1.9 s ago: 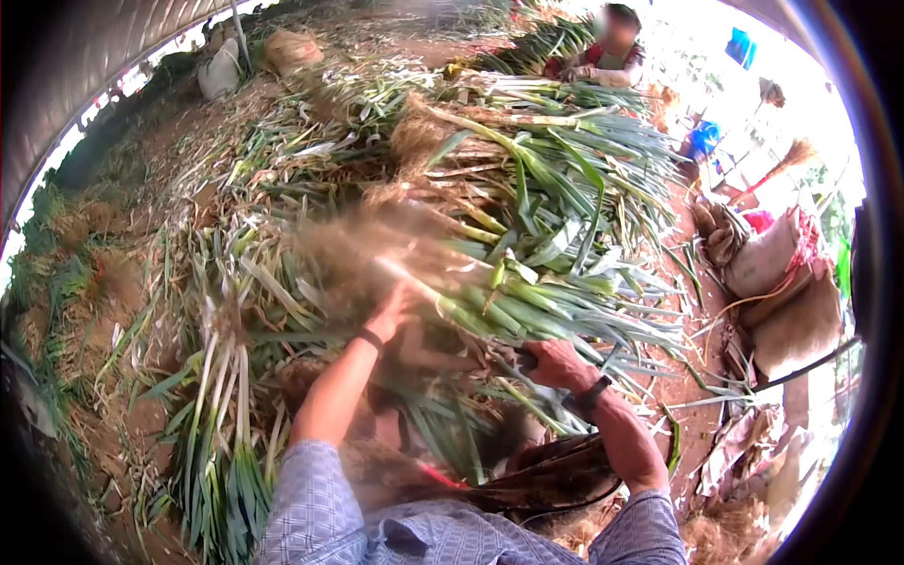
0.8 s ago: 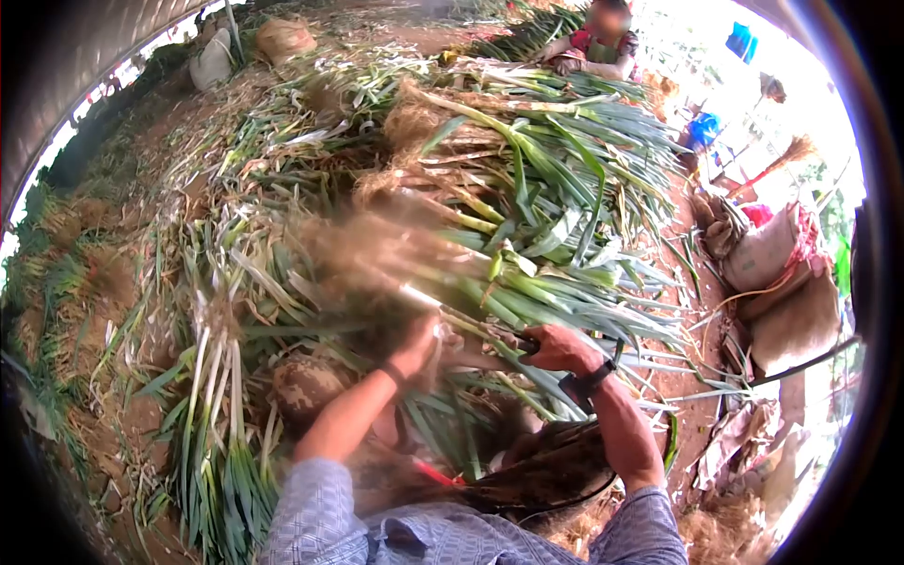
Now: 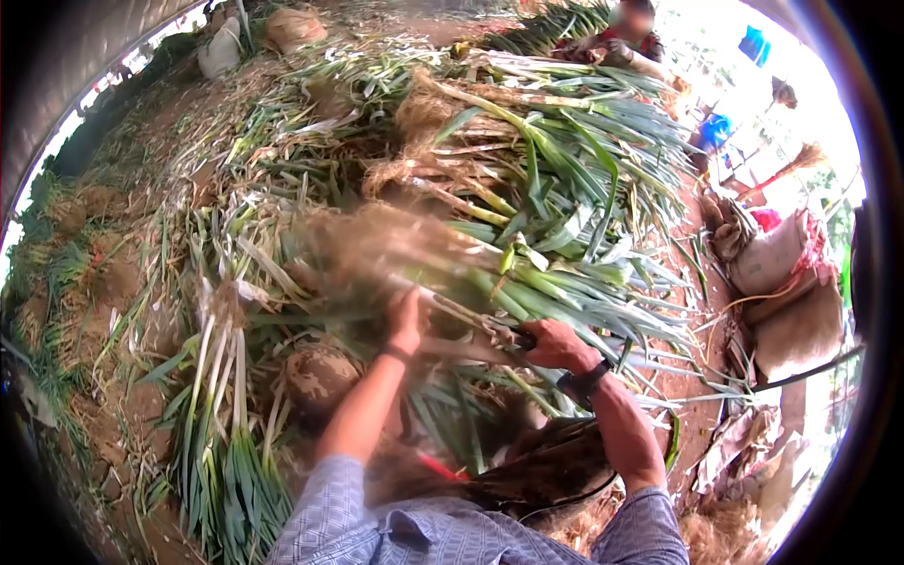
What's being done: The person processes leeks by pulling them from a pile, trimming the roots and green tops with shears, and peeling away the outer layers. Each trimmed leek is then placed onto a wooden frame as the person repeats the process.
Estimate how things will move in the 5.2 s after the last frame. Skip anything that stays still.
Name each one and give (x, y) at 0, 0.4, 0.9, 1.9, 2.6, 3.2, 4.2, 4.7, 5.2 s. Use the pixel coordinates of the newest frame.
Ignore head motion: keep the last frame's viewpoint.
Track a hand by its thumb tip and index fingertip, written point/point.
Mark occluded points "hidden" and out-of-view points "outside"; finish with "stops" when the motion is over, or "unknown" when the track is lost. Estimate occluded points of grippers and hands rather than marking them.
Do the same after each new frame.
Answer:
black-handled metal trimming tool: (506, 336) (488, 321) (494, 332) (528, 357) (513, 363) (485, 357) (459, 313) (459, 297) (490, 297)
long slender leek: (469, 319) (448, 307) (455, 327) (416, 315) (391, 302) (375, 289) (379, 282) (392, 292) (419, 287)
left hand: (417, 287)/(417, 293) (441, 308)/(443, 305) (442, 327)/(451, 323) (396, 260)/(398, 266) (316, 214)/(359, 231) (300, 199)/(338, 226) (337, 198)/(363, 205) (346, 211)/(377, 223) (396, 227)/(399, 235)
right hand: (520, 350)/(521, 337) (502, 333)/(496, 318) (508, 344)/(501, 328) (550, 376)/(547, 363) (540, 378)/(531, 358) (509, 367)/(504, 347) (484, 333)/(476, 310) (473, 310)/(476, 296) (502, 319)/(504, 302)

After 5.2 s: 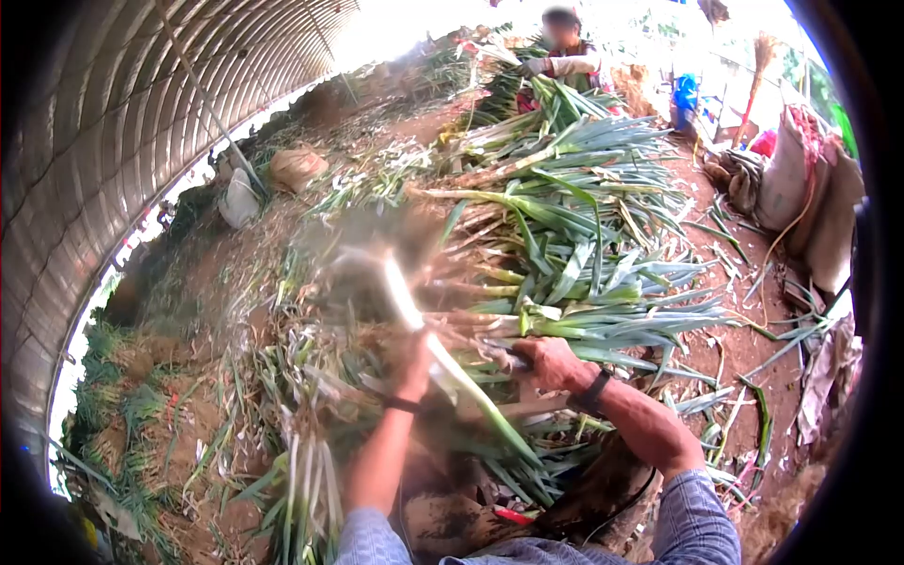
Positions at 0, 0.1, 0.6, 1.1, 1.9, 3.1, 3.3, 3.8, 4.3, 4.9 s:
black-handled metal trimming tool: (503, 357) (516, 374) (557, 362) (561, 361) (567, 350) (499, 371) (494, 375) (523, 355) (522, 387) (498, 392)
long slender leek: (452, 367) (424, 367) (192, 392) (320, 492) hidden hidden hidden hidden hidden hidden
thick white-stemmed leek: hidden hidden (476, 360) (476, 360) (502, 338) (484, 356) (481, 356) (486, 362) (392, 389) (400, 359)
left hand: (419, 327)/(425, 332) (372, 321)/(380, 325) (152, 316)/(157, 326) (311, 402)/(309, 408) (459, 336)/(465, 336) (463, 369)/(472, 359) (478, 369)/(479, 359) (462, 368)/(458, 357) (342, 354)/(362, 346) (367, 337)/(381, 333)
right hand: (517, 372)/(516, 357) (534, 384)/(532, 371) (578, 379)/(576, 366) (575, 375)/(577, 365) (574, 367)/(583, 352) (509, 377)/(509, 369) (501, 380)/(500, 371) (534, 370)/(531, 354) (543, 395)/(536, 384) (512, 397)/(509, 386)

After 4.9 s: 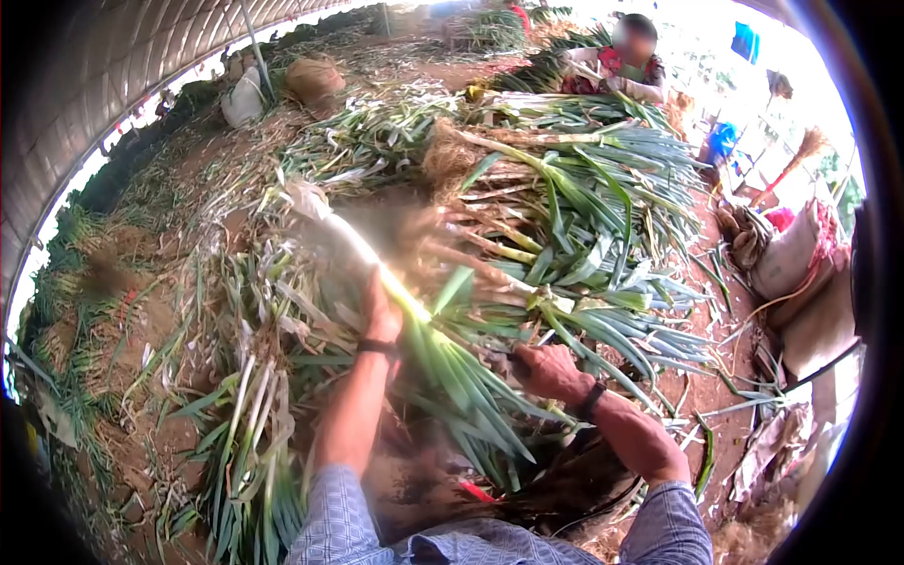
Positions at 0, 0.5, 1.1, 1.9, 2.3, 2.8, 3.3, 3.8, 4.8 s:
black-handled metal trimming tool: (503, 360) (506, 356) (505, 374) (510, 370) (517, 361) (508, 364) (516, 355) (524, 351) (527, 322)
thick white-stemmed leek: (405, 299) (433, 304) (436, 334) (437, 336) (425, 339) (419, 301) (436, 302) (463, 308) (480, 331)
left hand: (371, 266)/(384, 266) (413, 262)/(424, 264) (431, 291)/(432, 294) (434, 300)/(431, 299) (424, 307)/(419, 306) (377, 269)/(405, 270) (398, 269)/(426, 266) (429, 281)/(449, 281) (440, 292)/(471, 312)
right hand: (518, 369)/(516, 357) (523, 361)/(523, 353) (529, 376)/(526, 371) (530, 380)/(531, 369) (533, 376)/(534, 363) (523, 374)/(525, 362) (532, 366)/(530, 353) (534, 362)/(534, 351) (535, 339)/(541, 330)

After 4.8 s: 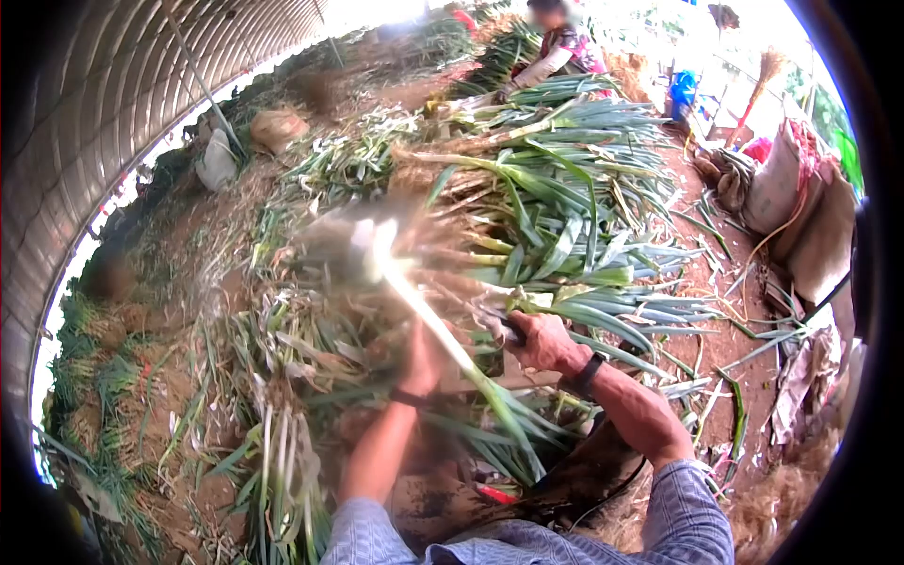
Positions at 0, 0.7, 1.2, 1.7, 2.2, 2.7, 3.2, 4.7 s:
black-handled metal trimming tool: (497, 325) (499, 311) (515, 314) (516, 357) (527, 359) (523, 353) (538, 357) (524, 356)
thick white-stemmed leek: (449, 343) (452, 349) (459, 349) (420, 367) (211, 353) (265, 454) hidden hidden
short leafy leek: hidden hidden hidden hidden hidden (420, 347) (429, 336) (433, 334)
left hand: (411, 314)/(444, 326) (424, 323)/(455, 342) (452, 342)/(469, 354) (372, 326)/(399, 334) (168, 285)/(195, 303) (326, 341)/(332, 349) (381, 330)/(397, 330) (399, 333)/(401, 329)
right hand: (508, 340)/(513, 329) (503, 322)/(508, 311) (523, 333)/(528, 322) (533, 367)/(523, 354) (553, 372)/(540, 358) (538, 366)/(538, 356) (553, 370)/(552, 357) (536, 366)/(534, 352)

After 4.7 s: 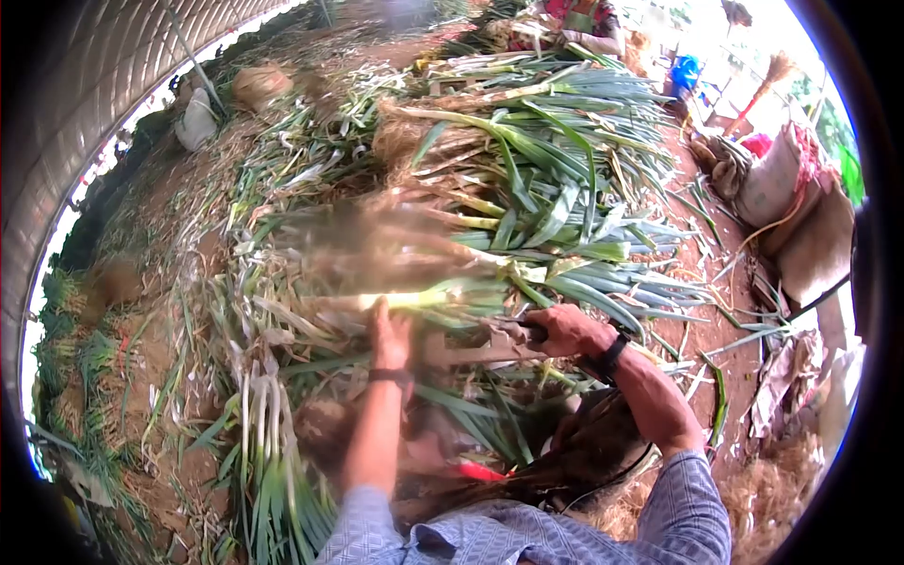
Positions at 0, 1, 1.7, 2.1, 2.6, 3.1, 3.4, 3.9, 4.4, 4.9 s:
black-handled metal trimming tool: (516, 329) (550, 310) (559, 302) (587, 303) (586, 313) (569, 304) (575, 298) (582, 301) (557, 316) (537, 321)
short leafy leek: (417, 299) (245, 299) stops
leek with fanned green leaves: hidden (474, 263) (474, 263) (496, 271) (496, 271) (489, 276) (489, 268) (494, 269) (485, 303) (469, 317)
left hand: (381, 299)/(383, 295) (324, 283)/(327, 283) (468, 295)/(471, 289) (479, 274)/(479, 275) (458, 273)/(461, 273) (491, 294)/(492, 295) (485, 280)/(485, 279) (474, 275)/(478, 275) (467, 321)/(473, 320) (454, 333)/(448, 337)
right hand: (529, 341)/(527, 326) (558, 329)/(562, 316) (571, 322)/(577, 312) (595, 327)/(598, 315) (597, 332)/(597, 320) (578, 324)/(583, 310) (585, 320)/(591, 308) (586, 324)/(591, 311) (570, 333)/(568, 319) (549, 335)/(546, 321)

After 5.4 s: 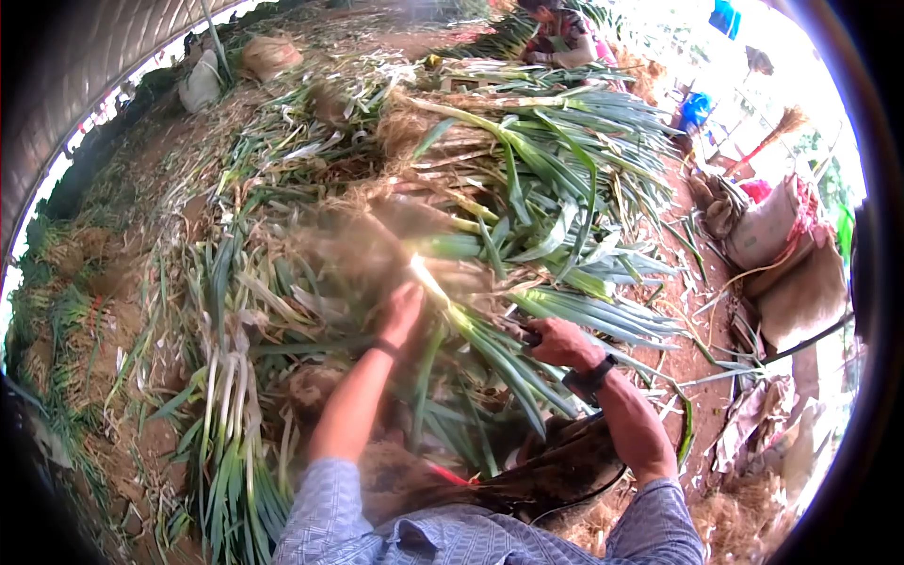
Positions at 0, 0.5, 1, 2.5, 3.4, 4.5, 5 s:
black-handled metal trimming tool: (516, 331) (496, 307) (500, 316) (500, 332) (502, 324) (495, 310) (485, 316)
leek with fanned green leaves: (452, 314) (448, 312) (444, 318) (434, 310) (446, 324) (449, 324) (437, 325)
left hand: (420, 289)/(421, 289) (421, 274)/(420, 277) (417, 282)/(414, 279) (411, 278)/(414, 281) (419, 285)/(409, 283) (420, 289)/(421, 286) (399, 277)/(409, 282)
right hand: (528, 345)/(527, 330) (499, 323)/(499, 309) (508, 329)/(511, 319) (516, 342)/(511, 329) (514, 342)/(512, 330) (503, 324)/(503, 315) (490, 326)/(486, 307)

